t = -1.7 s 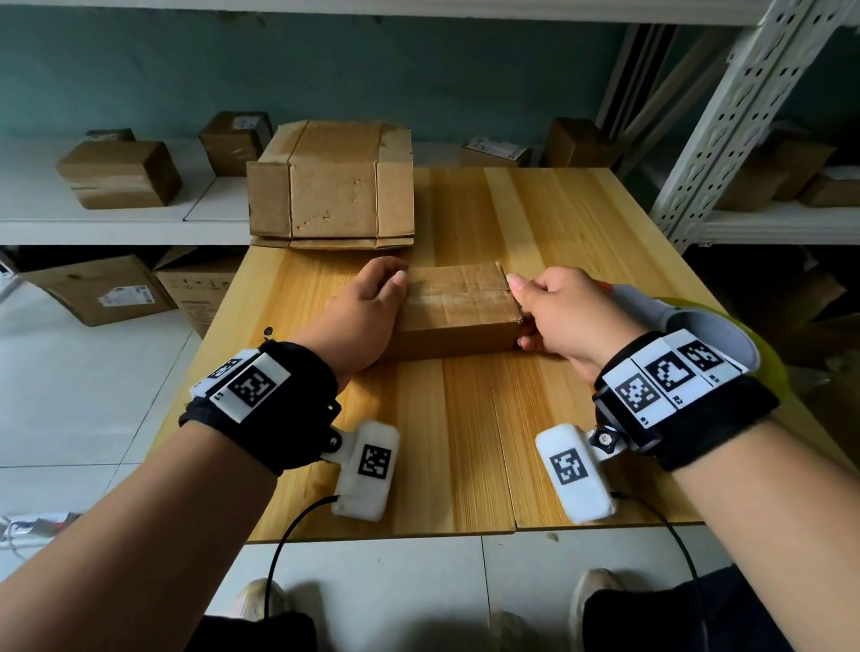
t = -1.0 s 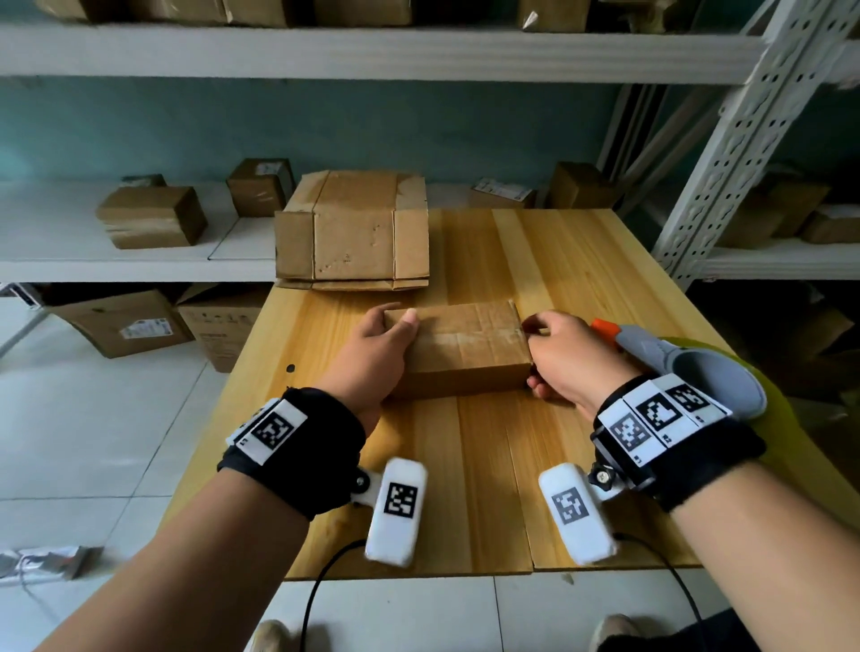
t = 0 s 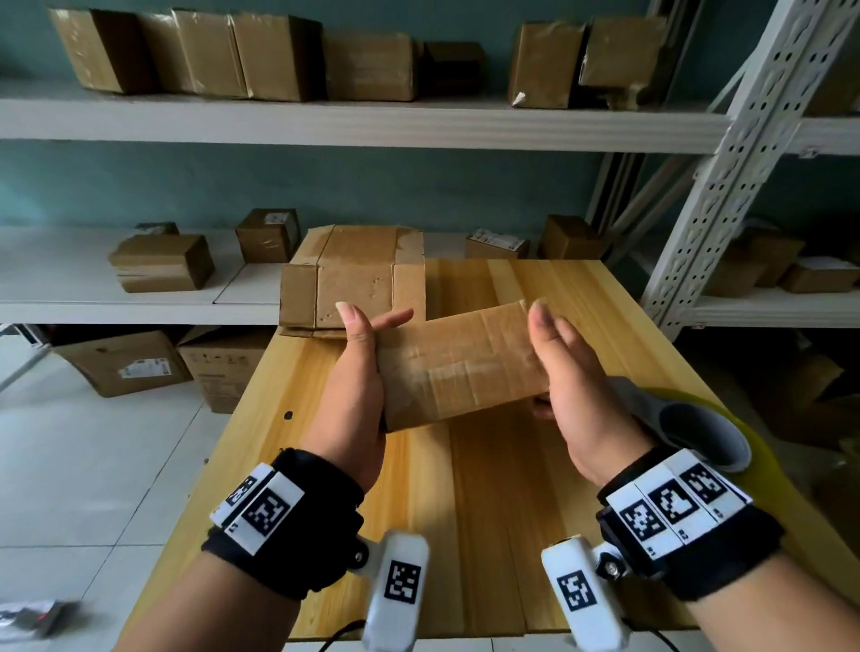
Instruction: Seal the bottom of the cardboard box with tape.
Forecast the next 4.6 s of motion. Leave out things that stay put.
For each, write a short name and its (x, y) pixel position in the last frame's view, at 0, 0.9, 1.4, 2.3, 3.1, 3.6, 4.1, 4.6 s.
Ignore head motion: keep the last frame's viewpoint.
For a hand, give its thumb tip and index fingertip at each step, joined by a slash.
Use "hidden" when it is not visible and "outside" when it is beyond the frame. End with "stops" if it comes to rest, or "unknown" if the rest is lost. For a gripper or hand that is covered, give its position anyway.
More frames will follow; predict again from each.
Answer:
small cardboard box: (460, 364) (445, 351) (447, 353) (449, 388) (451, 395) stops
left hand: (349, 300)/(420, 315) (315, 304)/(379, 286) (389, 302)/(407, 328) (440, 360)/(390, 345) (416, 352)/(388, 351) (439, 359)/(403, 378) (397, 359)/(409, 384) (414, 346)/(409, 379)
right hand: (547, 299)/(514, 314) (450, 341)/(497, 290) (512, 309)/(491, 342) (444, 348)/(498, 329) (475, 357)/(505, 347) (445, 360)/(474, 377) (488, 360)/(492, 392) (490, 368)/(501, 378)

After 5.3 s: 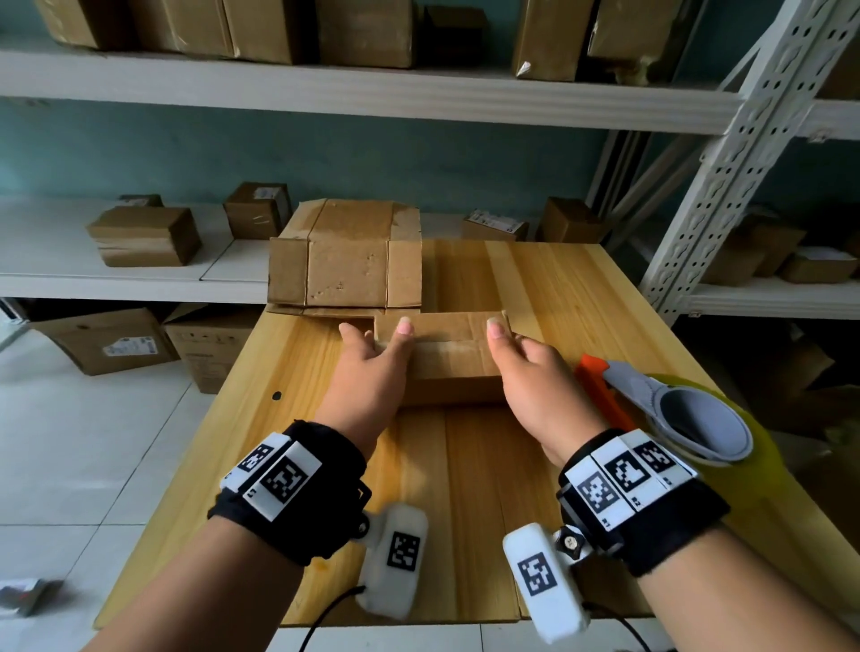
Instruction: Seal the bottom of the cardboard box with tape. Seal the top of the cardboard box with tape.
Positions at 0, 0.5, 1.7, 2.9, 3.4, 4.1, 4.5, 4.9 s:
small cardboard box: (446, 356) (456, 361) (474, 546) stops
orange tape dispenser with tape roll: (684, 421) (684, 421) (656, 466) (612, 451) (550, 450) (553, 462) (542, 473) (562, 483)
left hand: (407, 318)/(367, 329) (408, 312)/(350, 296) (557, 409)/(570, 415) (492, 371)/(526, 409) (447, 377)/(474, 402) (472, 407)/(498, 402) (462, 413)/(476, 429) (478, 408)/(495, 421)
right hand: (493, 317)/(485, 360) (529, 294)/(521, 302) (647, 377)/(621, 390) (602, 413)/(608, 399) (559, 418)/(549, 386) (575, 426)/(565, 414) (545, 474)/(557, 407) (560, 477)/(569, 420)

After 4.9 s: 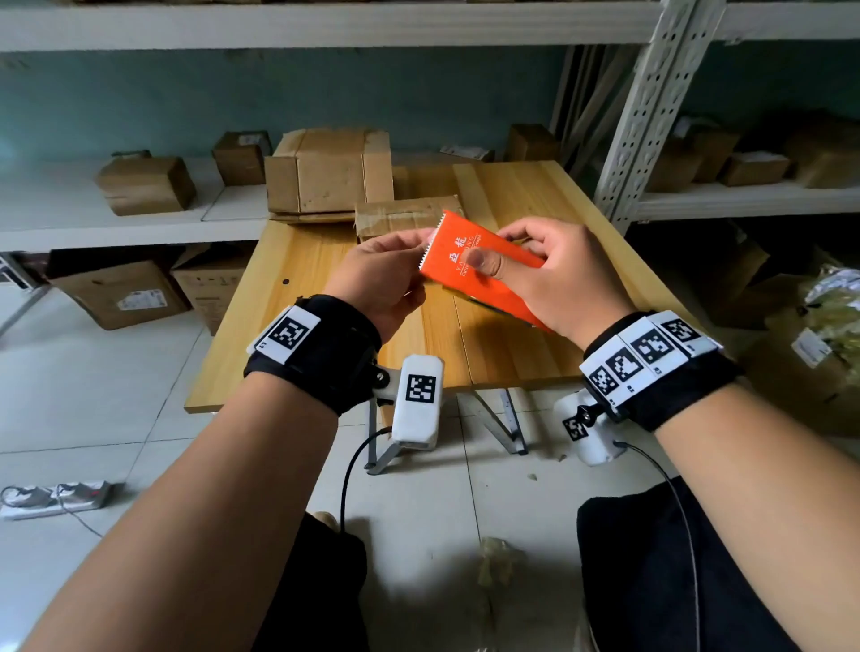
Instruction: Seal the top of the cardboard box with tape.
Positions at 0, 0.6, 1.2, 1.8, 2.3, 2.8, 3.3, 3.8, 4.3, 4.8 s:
orange tape dispenser with tape roll: (484, 270) (494, 272) (527, 296) (552, 271) (533, 267) (531, 262) (581, 266) stops
strip of clear tape: hidden hidden (413, 254) (464, 243) (495, 257) (480, 263) (455, 258) (454, 249) (449, 217) (409, 209)
left hand: (432, 243)/(441, 243) (429, 230)/(434, 235) (354, 220)/(363, 218) (423, 214)/(427, 215) (494, 246)/(494, 248) (476, 249)/(474, 257) (435, 218)/(436, 221) (417, 219)/(424, 222) (398, 188)/(388, 174) (359, 191)/(356, 182)
right hand: (473, 247)/(492, 240) (474, 261)/(492, 245) (509, 288)/(532, 269) (526, 255)/(572, 251) (507, 250)/(550, 243) (508, 250)/(508, 214) (492, 280)/(462, 270) (490, 271)/(492, 256) (502, 209)/(506, 210) (447, 190)/(463, 171)

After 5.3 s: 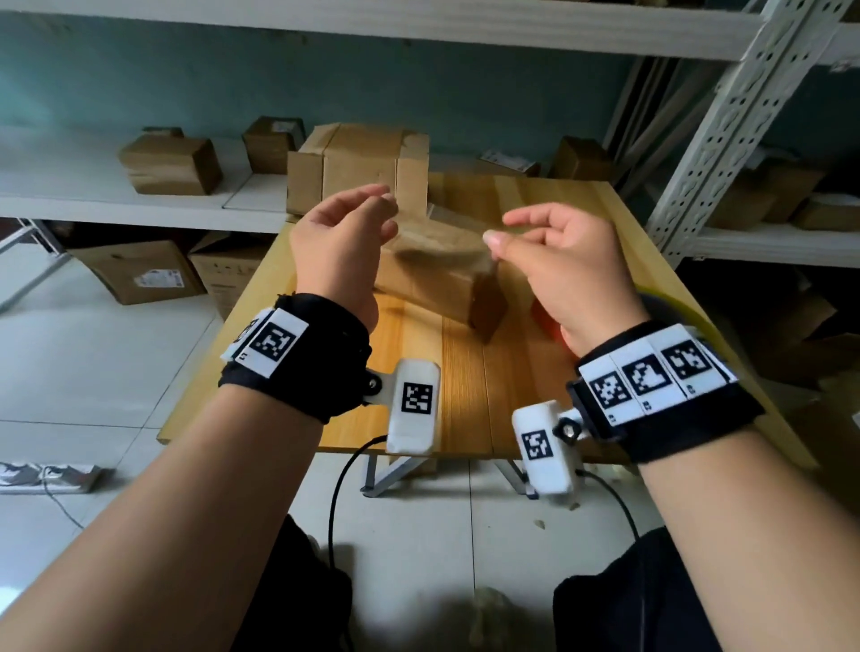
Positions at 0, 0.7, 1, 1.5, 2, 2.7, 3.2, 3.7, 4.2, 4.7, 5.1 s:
small cardboard box: (438, 269) (428, 288) stops
strip of clear tape: (441, 231) (430, 242) (432, 257) (435, 286) (439, 278) (439, 271) (445, 263) (442, 270) stops
left hand: (390, 201)/(389, 191) (368, 199)/(371, 191) (382, 220)/(371, 207) (384, 271)/(351, 235) (380, 241)/(375, 247) (377, 248)/(363, 238) (378, 242)/(369, 251) (373, 252)/(366, 254) (371, 257)/(362, 271) (377, 261)/(377, 263) (376, 267)/(374, 270)
right hand: (491, 231)/(502, 216) (486, 248)/(496, 220) (498, 266)/(521, 208) (500, 294)/(509, 285) (503, 283)/(508, 276) (504, 283)/(522, 272) (524, 256)/(533, 251) (515, 256)/(554, 217) (503, 254)/(521, 245) (500, 253)/(507, 240) (494, 250)/(509, 244)

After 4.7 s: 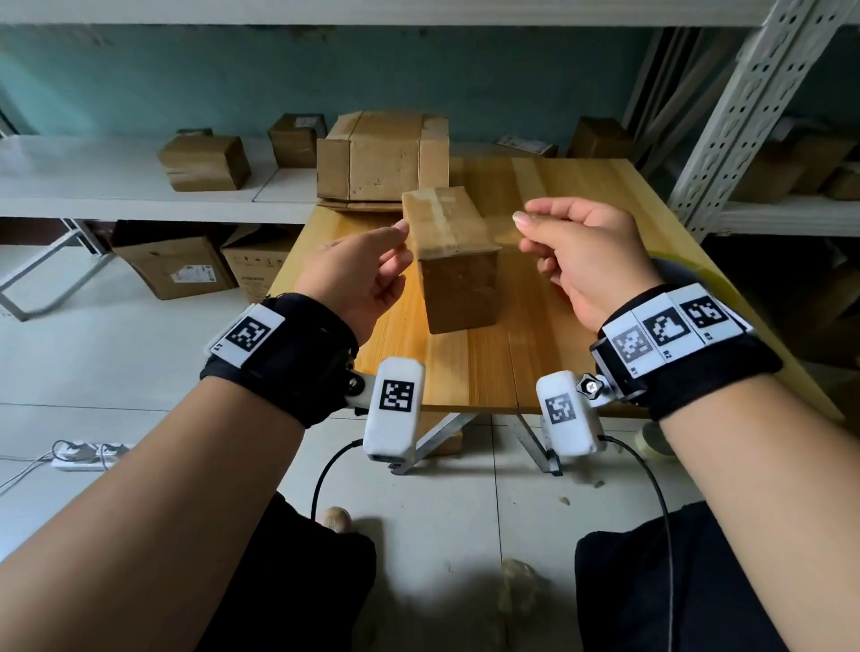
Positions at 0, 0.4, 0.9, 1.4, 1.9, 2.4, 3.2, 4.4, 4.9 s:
strip of clear tape: (462, 233) (461, 239) (456, 241) (457, 244) (461, 245) (459, 257) (457, 277) (459, 289) (461, 287)
left hand: (405, 231)/(405, 233) (404, 238)/(402, 241) (403, 241)/(399, 248) (404, 242)/(400, 249) (408, 245)/(404, 253) (410, 256)/(409, 259) (408, 278)/(411, 279) (420, 280)/(427, 292) (423, 276)/(430, 294)
right hand: (521, 219)/(527, 208) (515, 217)/(529, 212) (512, 219)/(526, 216) (514, 222)/(527, 217) (518, 223)/(532, 219) (515, 234)/(527, 231) (502, 260)/(512, 259) (503, 279)/(500, 281) (498, 278)/(501, 280)

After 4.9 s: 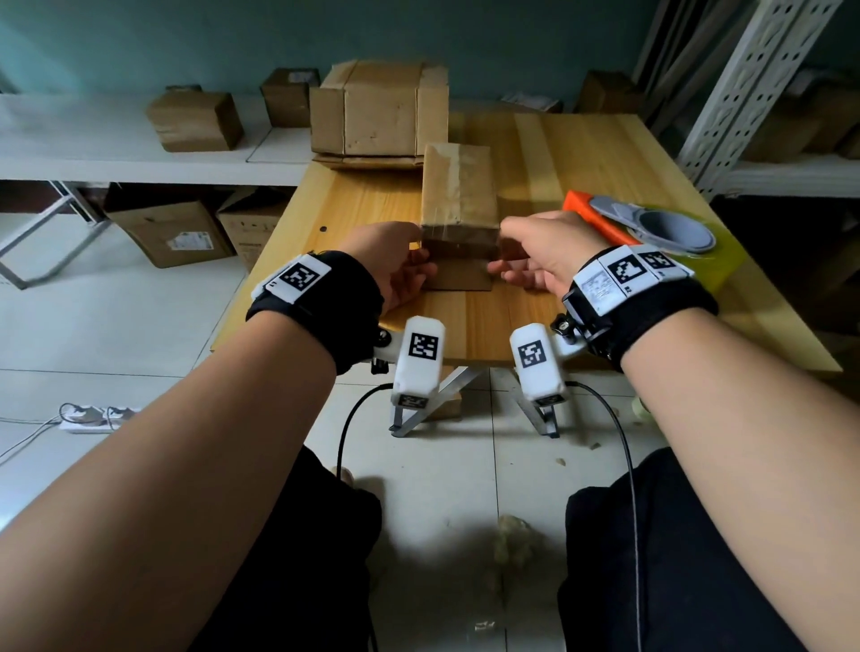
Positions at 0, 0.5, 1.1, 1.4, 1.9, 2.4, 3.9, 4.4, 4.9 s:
strip of clear tape: (461, 243) (462, 247) (474, 235) (474, 235) (474, 234) (475, 235) (462, 219) (461, 218) (466, 227)
left hand: (421, 231)/(429, 250) (420, 240)/(427, 252) (401, 228)/(404, 240) (406, 190)/(416, 246) (432, 187)/(432, 238) (435, 194)/(431, 235) (419, 186)/(443, 228) (403, 215)/(428, 221) (414, 181)/(441, 224)
right hand: (498, 233)/(502, 237) (508, 247)/(525, 230) (537, 240)/(525, 231) (534, 195)/(531, 237) (513, 195)/(525, 248) (514, 202)/(522, 243) (525, 170)/(480, 220) (549, 153)/(486, 218) (531, 169)/(492, 231)

